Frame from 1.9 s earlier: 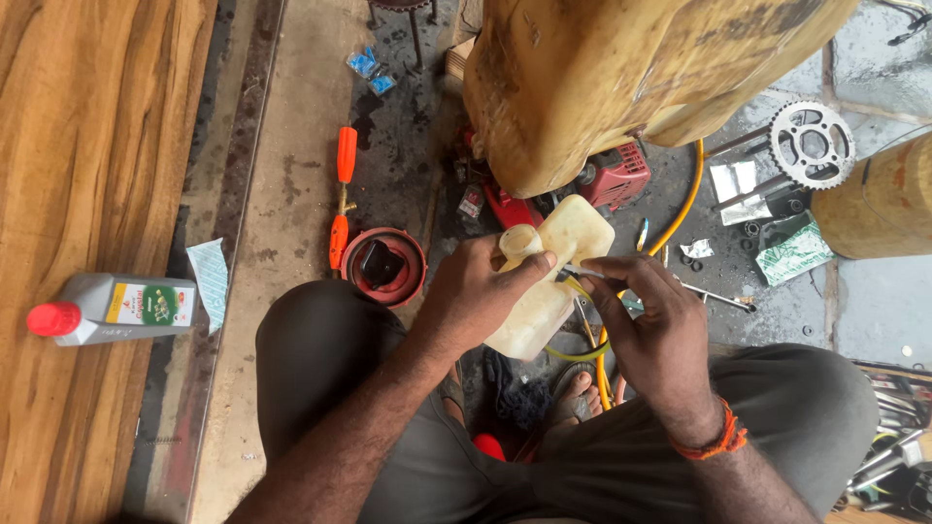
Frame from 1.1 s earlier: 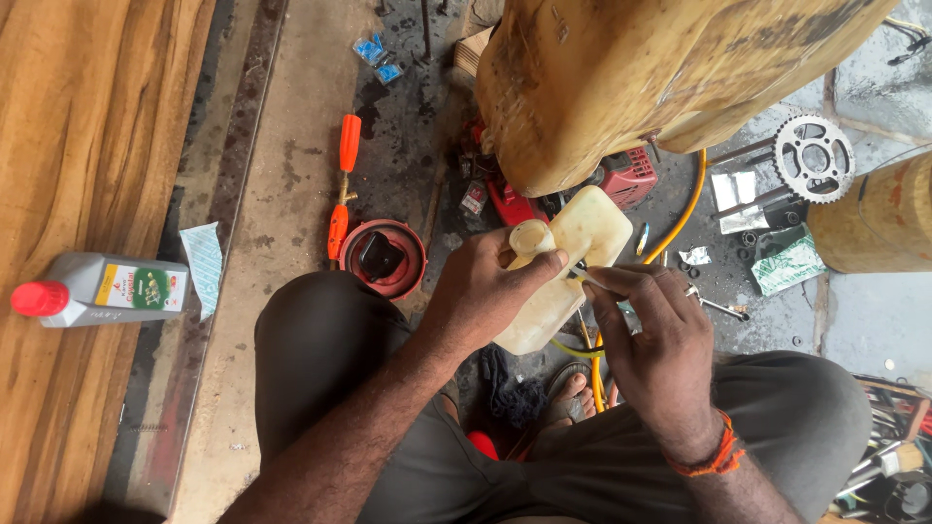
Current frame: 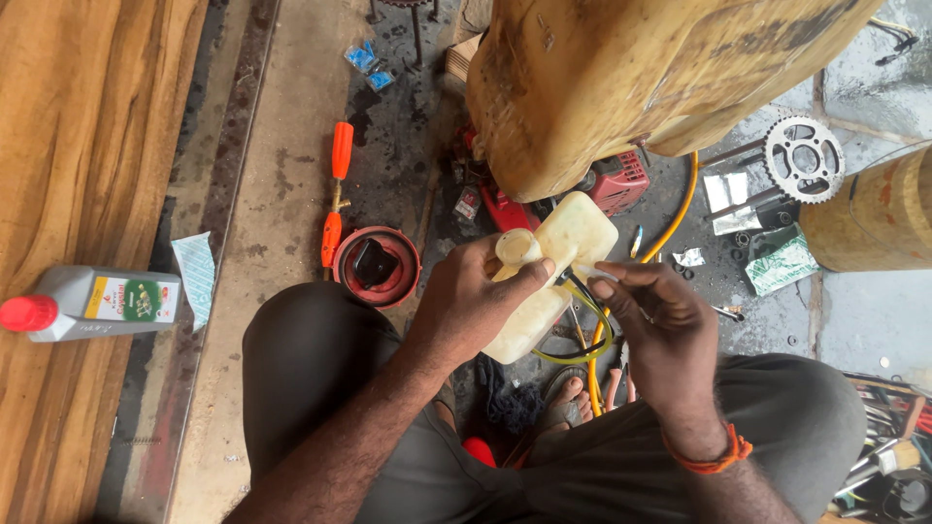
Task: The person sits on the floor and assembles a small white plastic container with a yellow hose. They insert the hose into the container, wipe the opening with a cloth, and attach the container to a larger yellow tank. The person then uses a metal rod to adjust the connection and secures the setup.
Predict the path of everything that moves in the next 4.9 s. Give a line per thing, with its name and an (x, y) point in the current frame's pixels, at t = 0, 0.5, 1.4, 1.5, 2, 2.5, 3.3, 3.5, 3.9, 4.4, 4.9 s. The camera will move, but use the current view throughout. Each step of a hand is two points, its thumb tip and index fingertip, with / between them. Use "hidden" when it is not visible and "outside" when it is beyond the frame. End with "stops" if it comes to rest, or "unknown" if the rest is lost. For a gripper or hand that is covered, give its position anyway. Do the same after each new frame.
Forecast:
yellow and black hoses: (604, 333) (608, 330) (586, 337) (586, 337) (602, 331) (602, 335) (598, 341) (590, 351) (580, 345) (600, 346) (612, 330)
small white glue tube: (594, 272) (592, 277) (581, 277) (580, 277) (601, 271) (612, 271) (578, 280) (573, 284) (570, 296) (592, 281) (619, 262)
left hand: (548, 267)/(540, 258) (552, 262)/(540, 258) (566, 291)/(533, 251) (566, 290)/(532, 252) (538, 270)/(522, 258) (540, 274)/(524, 261) (544, 280)/(525, 267) (543, 278)/(524, 267) (540, 276)/(518, 264) (543, 279)/(528, 266) (536, 269)/(519, 261)
right hand: (601, 294)/(606, 274) (599, 295)/(600, 278) (583, 295)/(587, 280) (584, 297)/(587, 281) (606, 288)/(605, 275) (616, 288)/(614, 265) (586, 291)/(591, 273) (582, 298)/(586, 277) (570, 308)/(573, 288) (590, 291)/(598, 272) (626, 274)/(620, 261)

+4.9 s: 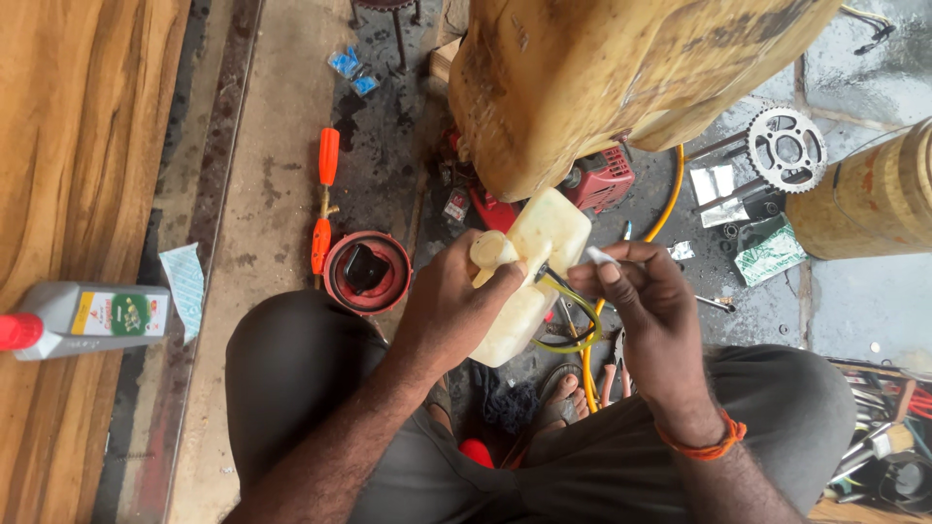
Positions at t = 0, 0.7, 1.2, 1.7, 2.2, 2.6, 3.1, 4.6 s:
small white plastic tank: (529, 274) (540, 267) (545, 269) (538, 267) (531, 265) (539, 273) (536, 274) (502, 258)
yellow and black hoses: (596, 325) (594, 325) (583, 338) (574, 335) (600, 322) (599, 336) (581, 349) (566, 332)
small white glue tube: (600, 258) (610, 258) (596, 263) (587, 262) (601, 260) (595, 271) (570, 278) (629, 255)
left hand: (518, 268)/(502, 261) (530, 260)/(514, 253) (538, 268)/(518, 256) (529, 266)/(509, 256) (523, 263)/(506, 253) (532, 267)/(513, 262) (528, 267)/(512, 260) (485, 271)/(481, 245)
right hand: (607, 269)/(602, 257) (605, 273)/(604, 262) (588, 276)/(596, 264) (582, 278)/(590, 266) (598, 276)/(602, 256) (587, 283)/(591, 264) (575, 288)/(580, 268) (633, 267)/(629, 256)

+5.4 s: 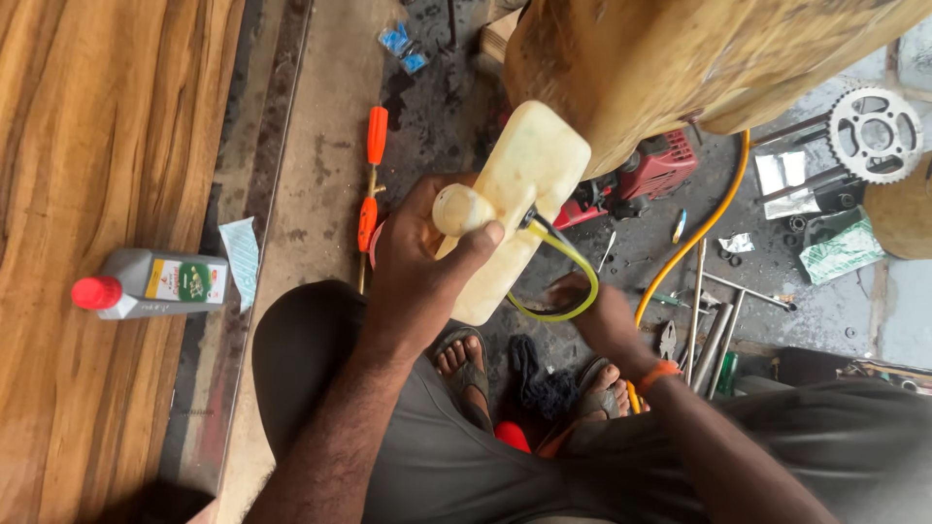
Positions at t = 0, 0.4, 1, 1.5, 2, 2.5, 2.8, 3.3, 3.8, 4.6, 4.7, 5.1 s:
small white plastic tank: (510, 211) (494, 189) (502, 186) (507, 199) (510, 202) (524, 207) (527, 211) (515, 208) (482, 198) stops
yellow and black hoses: (593, 285) (555, 240) (561, 236) (572, 250) (585, 256) (601, 265) (602, 269) (585, 261) (537, 247) (520, 242) (523, 242) (528, 242)
left hand: (496, 228)/(484, 193) (482, 214)/(469, 181) (494, 204)/(480, 175) (500, 210)/(485, 195) (503, 213)/(491, 196) (514, 215)/(501, 200) (519, 216)/(505, 202) (506, 215)/(496, 201) (474, 218)/(459, 196) (465, 213)/(450, 186) stops
right hand: (564, 306)/(557, 293) (494, 325)/(495, 311) (508, 320)/(513, 313) (603, 271)/(611, 274) (650, 275)/(650, 275) (561, 317)/(567, 317) (554, 358)/(554, 352) (530, 334)/(534, 333) (473, 303)/(462, 279) (468, 309)/(455, 288) (469, 309)/(457, 289) (480, 318)/(469, 298)

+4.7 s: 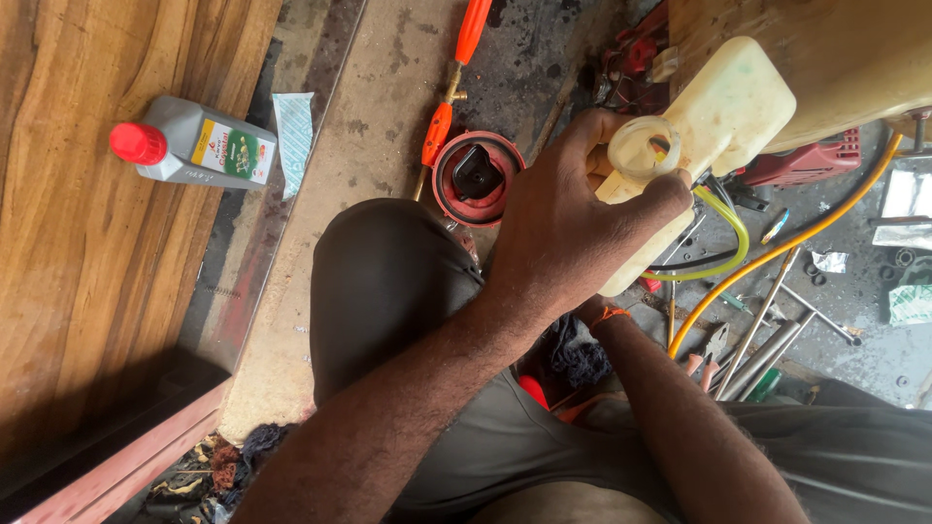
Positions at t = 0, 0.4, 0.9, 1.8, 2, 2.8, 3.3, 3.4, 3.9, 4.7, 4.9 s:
small white plastic tank: (689, 159) (691, 162) (698, 163) (709, 163) (719, 171) (720, 191) (735, 217) (738, 226) (765, 280) (766, 251) (758, 270)
yellow and black hoses: (741, 245) (747, 246) (750, 246) (763, 246) (773, 252) (767, 278) (765, 305) (769, 314) (823, 379) (852, 325) (884, 335)
left hand: (680, 191)/(644, 145) (682, 192)/(649, 139) (688, 193)/(658, 144) (705, 193)/(668, 146) (717, 199)/(674, 155) (727, 217)/(671, 154) (744, 256)/(695, 183) (747, 259)/(702, 187) (774, 286)/(741, 247) (769, 255)/(744, 214) (766, 277)/(737, 238)
right hand: (534, 262)/(526, 236) (541, 273)/(534, 248) (550, 291)/(544, 268) (549, 296)/(543, 271) (547, 296)/(536, 267) (509, 239)/(512, 202) (621, 341)/(623, 298) (700, 406)/(703, 361) (862, 369)/(836, 334) (862, 362)/(860, 347) outside

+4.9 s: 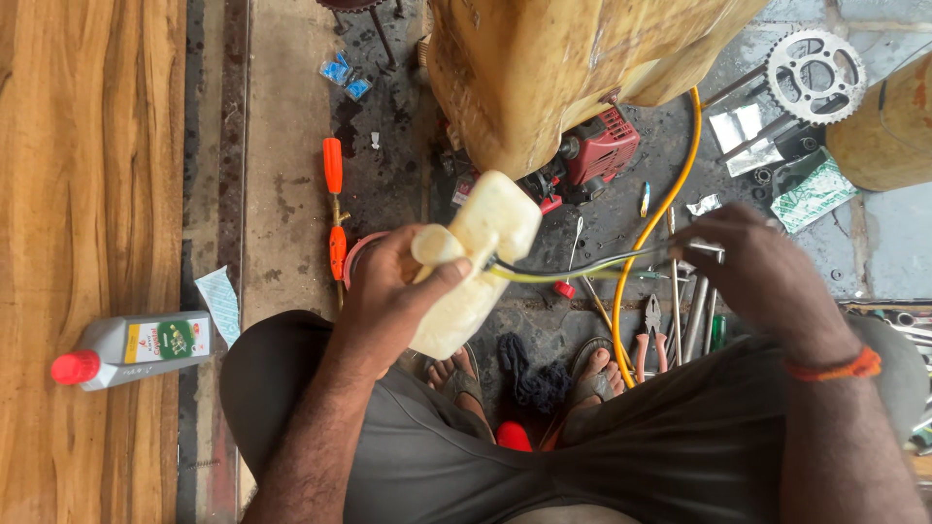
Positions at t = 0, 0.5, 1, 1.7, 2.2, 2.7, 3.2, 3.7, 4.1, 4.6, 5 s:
small white plastic tank: (470, 263) (534, 305) (534, 316) (456, 254) (434, 235) (437, 241) (415, 234) (412, 236) (416, 233) (425, 233) (405, 232)
yellow and black hoses: (604, 265) (630, 279) (628, 285) (522, 194) (499, 168) (501, 171) (473, 162) (474, 158) (475, 160) (488, 161) (462, 160)
dark blue cloth: (534, 378) (534, 378) (534, 378) (534, 378) (517, 371) (496, 384) (506, 357) (506, 357) (506, 357) (518, 362) (482, 297)
left hand: (462, 268)/(457, 248) (535, 310)/(523, 283) (536, 310)/(539, 280) (450, 249)/(440, 240) (421, 225)/(422, 221) (420, 228)/(422, 222) (396, 229)/(404, 223) (393, 227)/(401, 224) (406, 224)/(402, 221) (415, 224)/(411, 219) (390, 221)/(389, 222)
right hand: (676, 250)/(671, 237) (576, 236)/(553, 208) (537, 253)/(513, 255) (545, 306)/(551, 293) (519, 392)/(524, 372) (493, 387)/(491, 367) (510, 318)/(522, 315) (642, 321)/(658, 249) (589, 358)/(607, 347) (518, 344)/(527, 333) (488, 309)/(496, 307)

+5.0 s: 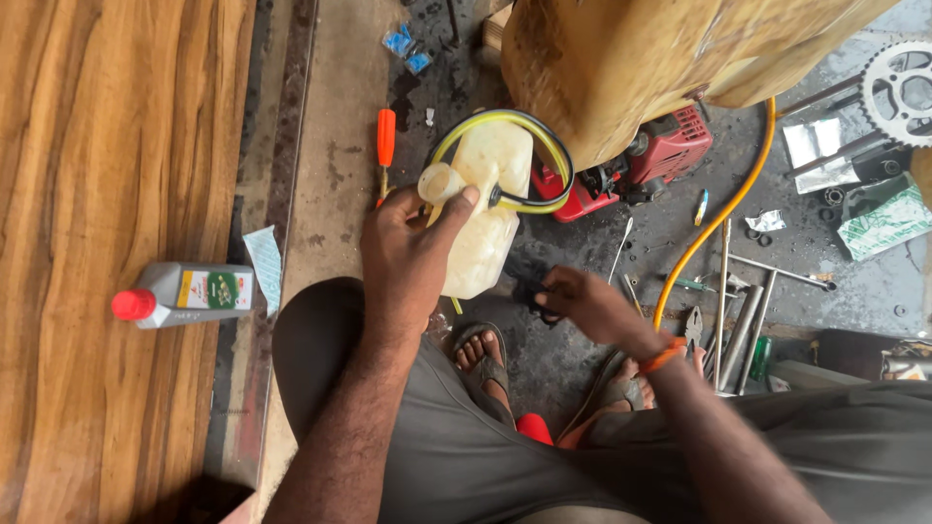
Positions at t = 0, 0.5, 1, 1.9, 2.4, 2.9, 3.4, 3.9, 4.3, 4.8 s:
small white plastic tank: (482, 205) (483, 203) (485, 205) (474, 215) (495, 217) (501, 226) (501, 224) (503, 229) (513, 224) (503, 226)
yellow and black hoses: (552, 137) (552, 134) (551, 136) (547, 145) (569, 153) (589, 165) (590, 165) (576, 168) (592, 163) (575, 163)
dark blue cloth: (530, 285) (522, 325) (486, 332) (497, 341) (551, 262) (535, 268) (536, 271) (547, 284) (555, 270) (539, 294)
left hand: (471, 192)/(465, 194) (469, 190)/(460, 198) (479, 192)/(466, 195) (458, 197)/(466, 196) (488, 200)/(487, 200) (496, 211)/(491, 212) (495, 214)/(490, 212) (497, 215)/(490, 210) (496, 211)/(499, 208) (482, 209)/(483, 214)
right hand: (536, 298)/(543, 297) (549, 324)/(536, 319) (514, 335)/(521, 303) (517, 338)/(513, 327) (563, 240)/(559, 217) (542, 256)/(537, 229) (562, 259)/(534, 230) (561, 263)/(553, 249) (557, 257)/(559, 231) (538, 281)/(537, 269)

